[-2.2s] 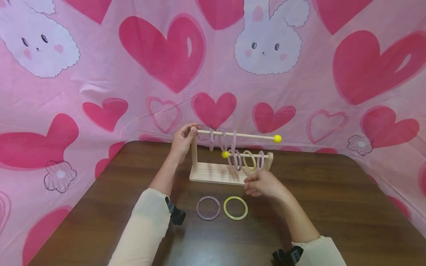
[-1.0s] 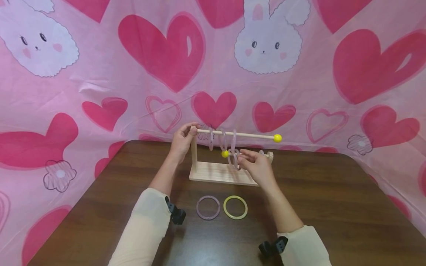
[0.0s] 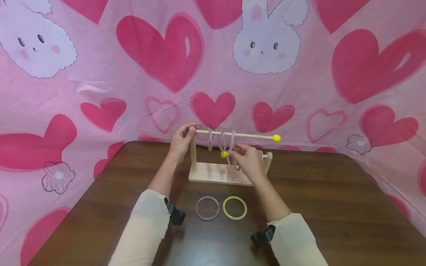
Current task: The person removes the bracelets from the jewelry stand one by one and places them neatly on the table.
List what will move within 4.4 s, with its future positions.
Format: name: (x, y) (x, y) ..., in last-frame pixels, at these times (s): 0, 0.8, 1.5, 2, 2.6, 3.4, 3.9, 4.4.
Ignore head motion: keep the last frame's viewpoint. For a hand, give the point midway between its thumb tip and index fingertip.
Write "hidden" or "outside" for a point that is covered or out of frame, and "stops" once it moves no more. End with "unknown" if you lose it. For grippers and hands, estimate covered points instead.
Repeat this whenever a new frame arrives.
pale pink bangle: (232, 142) (233, 142) (235, 141) (236, 141) (238, 139) (246, 139) (250, 138) (253, 138)
right hand: (231, 147) (232, 148) (240, 146) (241, 146) (243, 145) (250, 145) (254, 144) (257, 144)

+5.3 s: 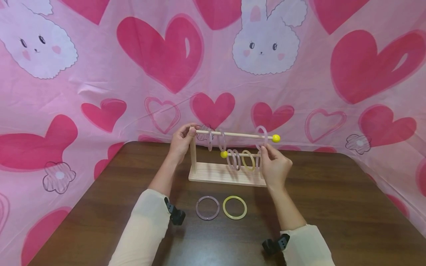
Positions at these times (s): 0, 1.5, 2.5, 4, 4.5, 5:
pale pink bangle: (262, 138) (278, 139) (289, 137) (286, 144) (281, 153) (273, 165)
right hand: (265, 145) (282, 146) (294, 144) (297, 148) (291, 157) (284, 167)

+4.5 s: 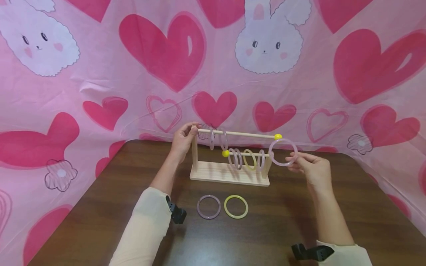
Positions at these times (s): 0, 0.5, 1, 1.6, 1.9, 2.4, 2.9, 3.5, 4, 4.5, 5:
pale pink bangle: (283, 152) (276, 164) (273, 171) (272, 176) (272, 181) (270, 186) (269, 192) (268, 202) (267, 206) (267, 207) (266, 209)
right hand: (293, 157) (286, 167) (283, 174) (283, 178) (282, 183) (281, 187) (279, 193) (278, 203) stops

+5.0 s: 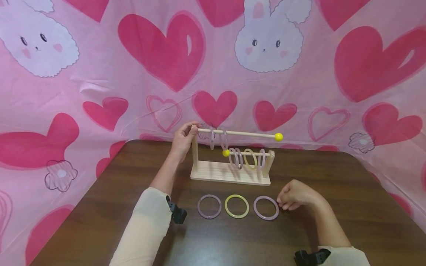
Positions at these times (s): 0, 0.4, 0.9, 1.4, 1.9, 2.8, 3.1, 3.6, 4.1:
right hand: (281, 205) (280, 201) (274, 190) (270, 167) (265, 155) (240, 148) (233, 145) (227, 144) (225, 144)

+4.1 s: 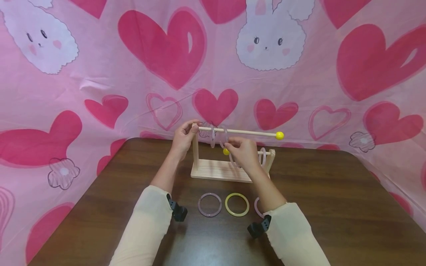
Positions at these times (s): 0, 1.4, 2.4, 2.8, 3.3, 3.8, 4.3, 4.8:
translucent mauve bangle: (224, 136) (231, 135) (242, 135) (246, 134) (250, 134) (254, 136) (260, 134) (266, 132)
right hand: (226, 142) (233, 140) (243, 140) (247, 139) (251, 140) (255, 141) (262, 141) (269, 139)

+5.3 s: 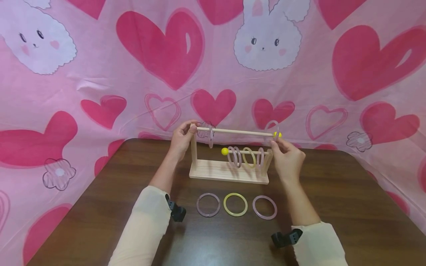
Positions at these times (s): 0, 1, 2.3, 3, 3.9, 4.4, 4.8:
translucent mauve bangle: (272, 133) (284, 135) (297, 139) (303, 150) (301, 169) (299, 181) (296, 193)
right hand: (275, 139) (288, 140) (305, 145) (312, 157) (313, 177) (312, 188) (310, 198)

